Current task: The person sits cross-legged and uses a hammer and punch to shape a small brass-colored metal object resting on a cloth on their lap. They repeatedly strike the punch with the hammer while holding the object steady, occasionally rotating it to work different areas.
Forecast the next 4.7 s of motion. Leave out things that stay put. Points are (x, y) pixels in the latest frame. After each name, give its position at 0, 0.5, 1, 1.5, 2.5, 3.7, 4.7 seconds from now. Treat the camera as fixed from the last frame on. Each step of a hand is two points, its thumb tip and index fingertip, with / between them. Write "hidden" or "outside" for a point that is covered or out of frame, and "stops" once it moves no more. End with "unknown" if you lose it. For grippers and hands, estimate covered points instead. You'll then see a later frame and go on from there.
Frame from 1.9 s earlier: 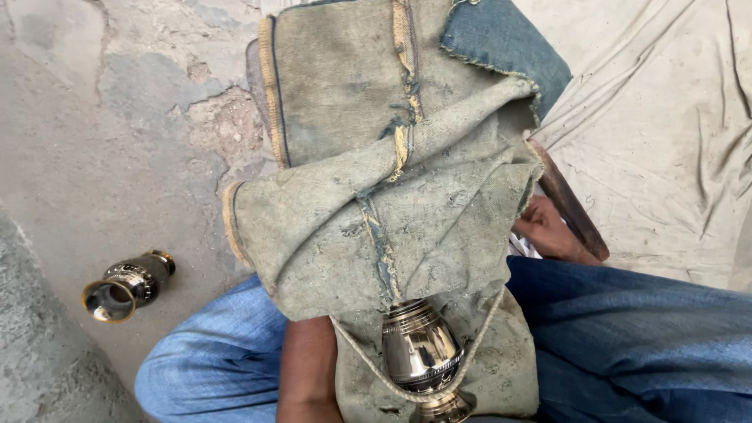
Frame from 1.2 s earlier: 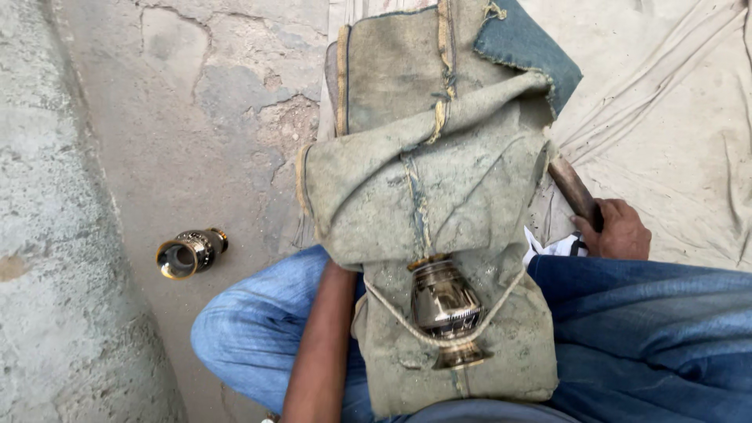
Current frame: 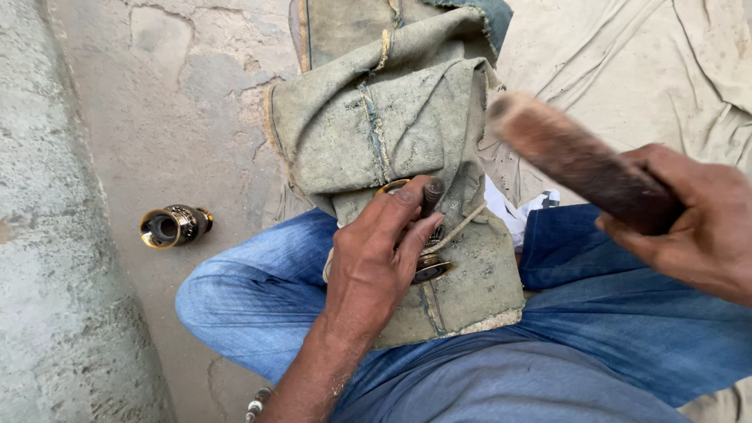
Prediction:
dark wooden mallet stick: (593, 168) (559, 164) (571, 157) (631, 106) (604, 159) (578, 182) (671, 130)
dark metal punch: (429, 200) (433, 199) (433, 196) (440, 193) (446, 199) (445, 201) (431, 194)
left hand: (438, 221)/(428, 174) (437, 223)/(425, 181) (438, 222)/(427, 175) (437, 226)/(430, 178) (438, 229)/(442, 179) (436, 228)/(451, 182) (423, 221)/(433, 181)
right hand: (602, 228)/(606, 190) (616, 182)/(603, 143) (634, 175)/(622, 132) (616, 173)/(617, 149) (615, 193)/(616, 172) (610, 193)/(605, 173) (587, 196)/(597, 175)

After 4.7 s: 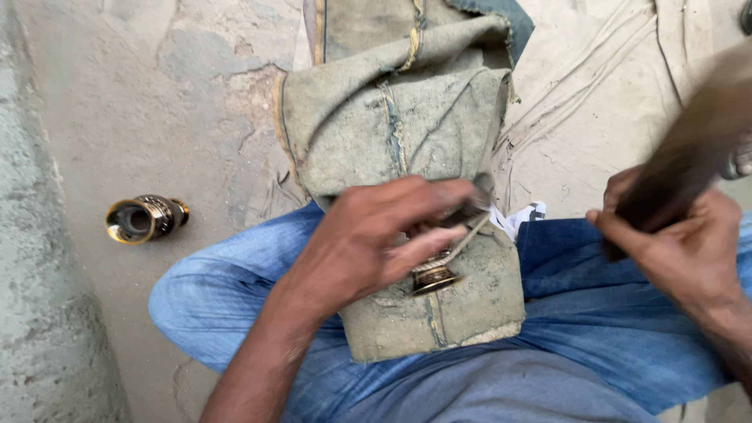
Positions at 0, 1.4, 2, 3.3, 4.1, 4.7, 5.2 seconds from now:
dark wooden mallet stick: (681, 159) (591, 178) (592, 161) (608, 154) (640, 131) (647, 157) (607, 190)
dark metal punch: (465, 208) (396, 217) (412, 220) (422, 220) (427, 223) (433, 221) (438, 223)
small engraved brass vase: (428, 244) (428, 243) (423, 244) (419, 251) stops
left hand: (454, 236)/(468, 196) (412, 244)/(401, 203) (425, 244)/(406, 193) (429, 251)/(423, 197) (428, 250)/(431, 198) (430, 251)/(437, 197) (430, 250)/(442, 201)
right hand: (600, 217)/(613, 197) (566, 238)/(571, 191) (633, 192)/(630, 143) (645, 205)/(629, 162) (642, 212)/(632, 165) (643, 201)/(637, 172) (668, 201)/(659, 173)

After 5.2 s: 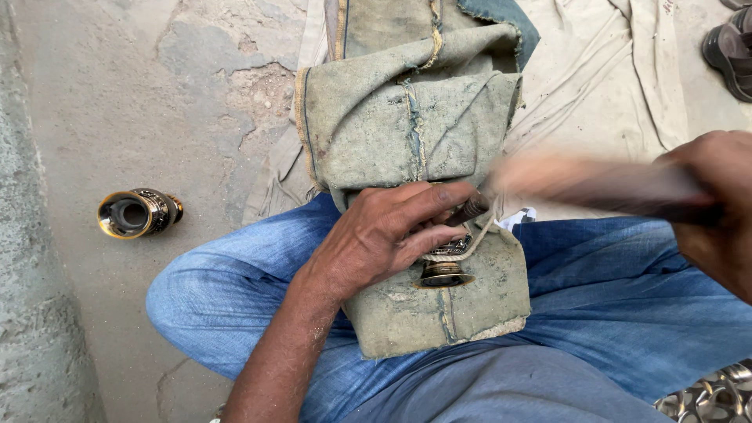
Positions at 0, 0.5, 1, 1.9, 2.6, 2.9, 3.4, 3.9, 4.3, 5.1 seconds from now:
dark wooden mallet stick: (611, 188) (729, 124) (602, 184) (592, 179) (689, 161) (596, 205) (627, 192) (708, 175) (696, 187) (686, 174)
dark metal punch: (466, 211) (472, 200) (470, 203) (473, 206) (485, 207) (481, 211) (487, 210) (490, 211) (492, 211) (491, 205)
left hand: (457, 238)/(471, 190) (475, 232)/(471, 179) (474, 229)/(464, 177) (474, 236)/(473, 185) (478, 237)/(486, 186) (477, 237)/(490, 189) (477, 239)/(493, 192) (478, 238)/(497, 192) (477, 238)/(498, 191) (488, 233)/(493, 183)
right hand: (666, 198)/(659, 172) (655, 199)/(657, 194) (663, 199)/(662, 164) (681, 212)/(675, 175) (637, 212)/(640, 194) (650, 217)/(648, 180) (646, 214)/(644, 185) (639, 221)/(644, 200) (649, 223)/(651, 182) (610, 243)/(626, 216)

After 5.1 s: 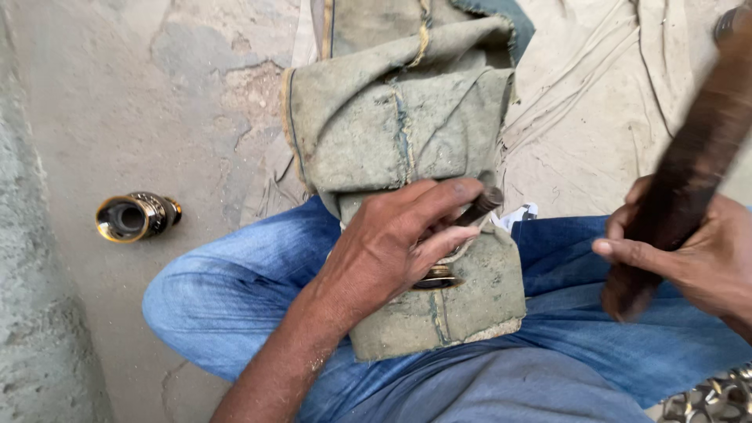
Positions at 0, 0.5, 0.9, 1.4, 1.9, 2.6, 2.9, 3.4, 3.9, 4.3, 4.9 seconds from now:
dark wooden mallet stick: (687, 170) (683, 164) (586, 216) (620, 199) (662, 186) (607, 241) (631, 225) (693, 216) (702, 222) (633, 238) (612, 244)
dark metal punch: (477, 209) (500, 209) (489, 211) (498, 209) (501, 211) (503, 217) (501, 216) (504, 217) stops
small engraved brass vase: (428, 240) (449, 239) (448, 240) (444, 242) (440, 241) (437, 240) stops
left hand: (474, 237)/(479, 186) (486, 233)/(489, 185) (485, 234)/(490, 185) (486, 238)/(496, 188) (487, 238)/(501, 192) (484, 241)/(507, 199) (485, 243)/(508, 199) (486, 243)/(510, 201) (487, 241)/(512, 198) (488, 241)/(514, 199) (491, 242)/(522, 199)
right hand: (608, 242)/(625, 214) (618, 263)/(635, 241) (626, 260)/(633, 221) (625, 268)/(640, 237) (611, 271)/(641, 253) (621, 281)/(632, 260) (613, 276)/(635, 257) (620, 276)/(616, 273) (644, 255)/(628, 267) (597, 291)/(628, 263) (622, 283)/(629, 282)

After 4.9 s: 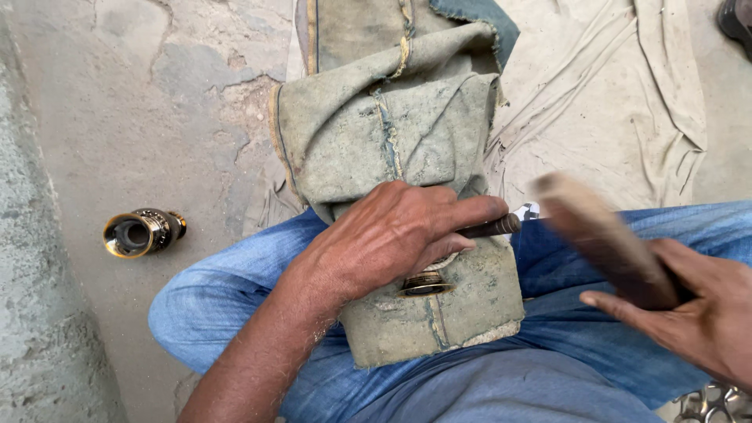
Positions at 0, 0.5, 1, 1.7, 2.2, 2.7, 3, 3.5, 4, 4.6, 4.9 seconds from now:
dark wooden mallet stick: (609, 243) (695, 251) (618, 253) (638, 270) (646, 261) (627, 255) (657, 232) (665, 217) (656, 164) (655, 137) (601, 160)
dark metal punch: (490, 227) (490, 211) (515, 213) (525, 221) (517, 219) (509, 214) (506, 216) (475, 206) (465, 207) (429, 205) (422, 214)
left hand: (475, 249)/(503, 205) (479, 240)/(499, 189) (498, 240)/(514, 198) (497, 231)/(529, 205) (496, 245)/(522, 203) (492, 241)/(519, 199) (488, 244)/(514, 203) (465, 242)/(479, 191) (454, 242)/(463, 197) (426, 242)/(431, 188) (424, 246)/(424, 198)
right hand: (619, 282)/(627, 281) (611, 292)/(637, 270) (577, 329)/(584, 276) (588, 347)/(598, 303) (592, 343)/(598, 299) (595, 320)/(608, 283) (595, 323)/(605, 285) (596, 299)/(607, 267) (606, 272)/(623, 245) (631, 252)/(647, 236) (637, 231)/(661, 192)

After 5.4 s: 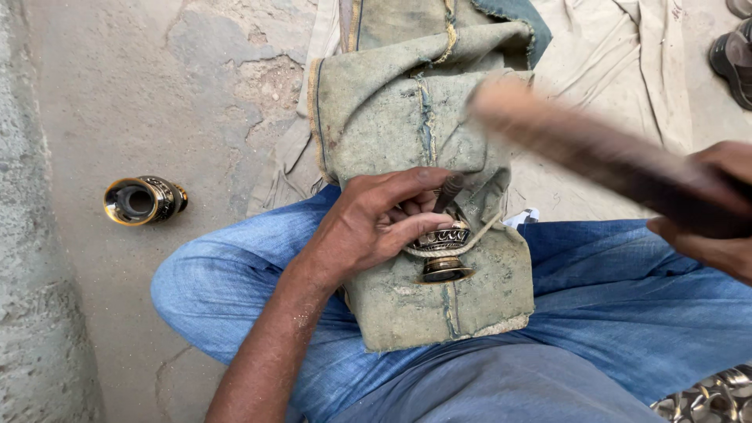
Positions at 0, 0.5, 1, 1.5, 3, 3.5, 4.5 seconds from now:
dark wooden mallet stick: (617, 162) (599, 135) (572, 180) (494, 127) (479, 143) stops
dark metal punch: (447, 195) (434, 200) (424, 214) (428, 307) (435, 312) (401, 267) (417, 232)
small engraved brass vase: (441, 235) (442, 233) (439, 230) (426, 225) stops
left hand: (447, 227)/(452, 178) (436, 231)/(437, 183) (432, 234)/(422, 202) (424, 296)/(425, 270) (425, 300)/(449, 264) (400, 270)/(402, 246) (439, 252)/(427, 230)
right hand: (660, 231)/(668, 201) (655, 216)/(667, 192) (642, 196)/(650, 151) (519, 220)/(516, 193) (492, 228)/(483, 210) (492, 227)/(485, 207) (498, 223)/(490, 196)

